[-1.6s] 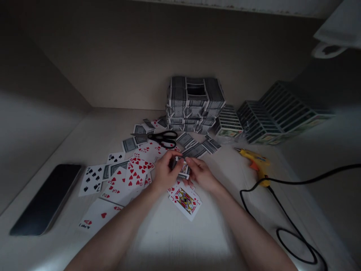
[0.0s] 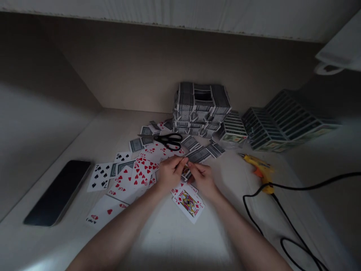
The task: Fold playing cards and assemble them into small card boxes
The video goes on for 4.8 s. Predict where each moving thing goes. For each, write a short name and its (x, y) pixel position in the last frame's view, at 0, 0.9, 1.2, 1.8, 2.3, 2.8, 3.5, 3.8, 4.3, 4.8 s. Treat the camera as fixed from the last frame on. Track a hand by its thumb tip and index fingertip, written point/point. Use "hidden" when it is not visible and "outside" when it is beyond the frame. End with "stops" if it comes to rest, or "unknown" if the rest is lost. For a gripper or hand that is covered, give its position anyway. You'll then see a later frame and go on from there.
folded grey-backed card piece: (186, 172) (185, 168) (185, 168) (185, 165) (186, 167) (189, 171) (194, 173) (191, 162) (195, 161) (195, 162)
left hand: (186, 161)/(187, 164) (184, 156)/(180, 168) (183, 155)/(181, 167) (187, 161)/(185, 161) (186, 162)/(184, 163) (188, 162)/(184, 167) (193, 170)/(189, 175) (187, 162)/(190, 159) (194, 177)/(207, 169) (194, 178)/(209, 172)
right hand: (189, 164)/(189, 176) (189, 164)/(190, 175) (190, 165)/(189, 173) (191, 164)/(185, 167) (190, 165)/(188, 171) (193, 162)/(192, 172) (196, 160)/(197, 173) (191, 162)/(190, 163) (197, 167)/(195, 154) (198, 167)/(195, 155)

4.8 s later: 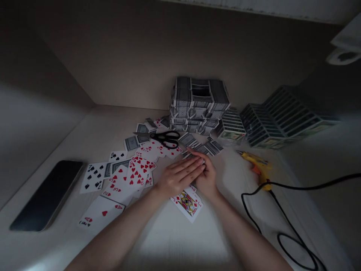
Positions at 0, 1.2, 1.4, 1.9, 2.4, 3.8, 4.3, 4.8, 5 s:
left hand: (192, 177)/(207, 171) (196, 186)/(208, 183) (196, 185)/(208, 183) (196, 182)/(206, 181) (195, 178)/(206, 170) (196, 174)/(196, 157) (194, 170)/(186, 152) (194, 170)/(192, 150) (191, 168)/(191, 150)
right hand: (196, 165)/(192, 154) (198, 165)/(204, 165) (198, 164)/(203, 166) (199, 166)/(205, 165) (199, 161)/(198, 154) (197, 157)/(192, 155) (199, 155)/(197, 155) (200, 154)/(199, 151) (204, 152)/(194, 149)

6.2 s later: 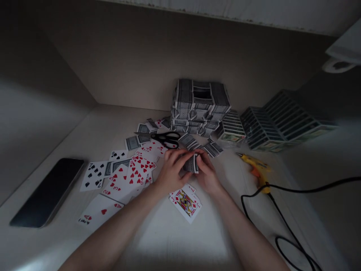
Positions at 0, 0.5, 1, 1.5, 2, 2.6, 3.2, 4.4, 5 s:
folded grey-backed card piece: (192, 163) (192, 164) (195, 161) (195, 158) (193, 158) (194, 156) (191, 157) stops
left hand: (190, 172)/(194, 153) (191, 172)/(195, 154) (194, 174)/(196, 154) (190, 164)/(190, 152) (190, 167)/(190, 150) (189, 166)/(190, 147) (191, 169)/(192, 150) (186, 165)/(193, 150) (183, 164)/(192, 151)
right hand: (199, 157)/(197, 153) (195, 160)/(196, 154) (196, 163)/(202, 150) (188, 170)/(196, 149) (185, 171)/(195, 148) (189, 166)/(198, 146) (197, 162)/(200, 143) (197, 156)/(191, 158) (188, 161)/(188, 151)

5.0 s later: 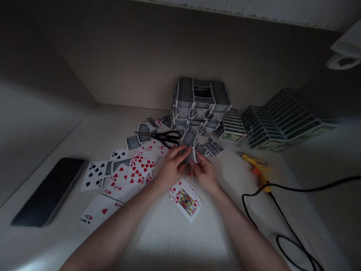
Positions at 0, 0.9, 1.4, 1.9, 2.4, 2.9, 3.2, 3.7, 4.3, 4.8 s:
folded grey-backed card piece: (191, 155) (187, 161) (183, 161) (186, 157) (186, 158) (187, 158) (201, 149) (196, 150) stops
left hand: (183, 163)/(192, 150) (184, 154)/(183, 159) (179, 151)/(178, 159) (180, 152)/(179, 157) (179, 151)/(180, 161) (180, 152)/(179, 164) (178, 151)/(181, 160) (179, 149)/(181, 159) stops
right hand: (189, 161)/(188, 151) (183, 166)/(187, 166) (179, 170)/(182, 163) (186, 163)/(186, 160) (190, 159)/(189, 161) (190, 159)/(189, 162) (202, 153)/(203, 150) (177, 194)/(178, 178) (181, 195)/(183, 183) (182, 203)/(180, 181)

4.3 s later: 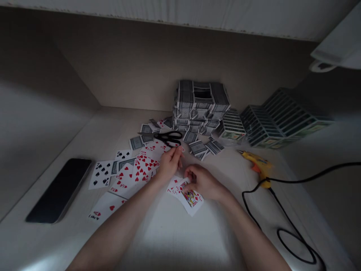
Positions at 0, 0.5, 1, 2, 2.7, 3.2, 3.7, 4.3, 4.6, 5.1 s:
jack of diamonds card: (191, 197) (191, 197) (189, 169) (186, 150) (179, 139) (193, 150) (193, 156) stops
ten of diamonds card: hidden hidden (188, 198) (188, 195) (194, 156) (199, 151) (197, 156) stops
left hand: (182, 148)/(183, 158) (181, 146)/(182, 156) (174, 141)/(179, 147) (179, 148)/(176, 140) (175, 145)/(170, 140) (189, 156)/(184, 146) (187, 151)/(185, 152) (186, 151)/(185, 150) stops
right hand: (184, 191)/(185, 180) (185, 199)/(183, 178) (196, 158)/(197, 165) (184, 196)/(184, 179) (199, 156)/(202, 156) (199, 154)/(199, 153) (199, 153)/(194, 154) (195, 155)/(192, 153) stops

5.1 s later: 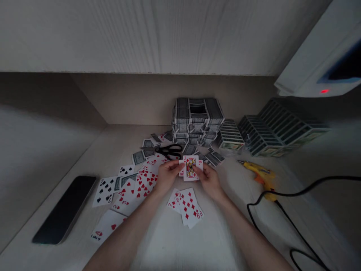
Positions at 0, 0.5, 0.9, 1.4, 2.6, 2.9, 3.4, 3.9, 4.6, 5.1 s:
left hand: (186, 165)/(185, 162) (186, 165)/(185, 162) (183, 166)/(186, 163) (184, 166)/(187, 161) (185, 169)/(190, 164) (187, 169)/(191, 164) (190, 168)/(188, 168) (190, 169)/(186, 170) (190, 167)/(187, 169) (184, 164)/(182, 173)
right hand: (194, 168)/(192, 165) (193, 169)/(193, 165) (194, 168)/(193, 165) (194, 167)/(194, 164) (194, 168)/(193, 166) (193, 168)/(192, 166) (192, 168)/(190, 167) (193, 168)/(190, 167) (192, 169)/(191, 168) (188, 173)/(188, 176)

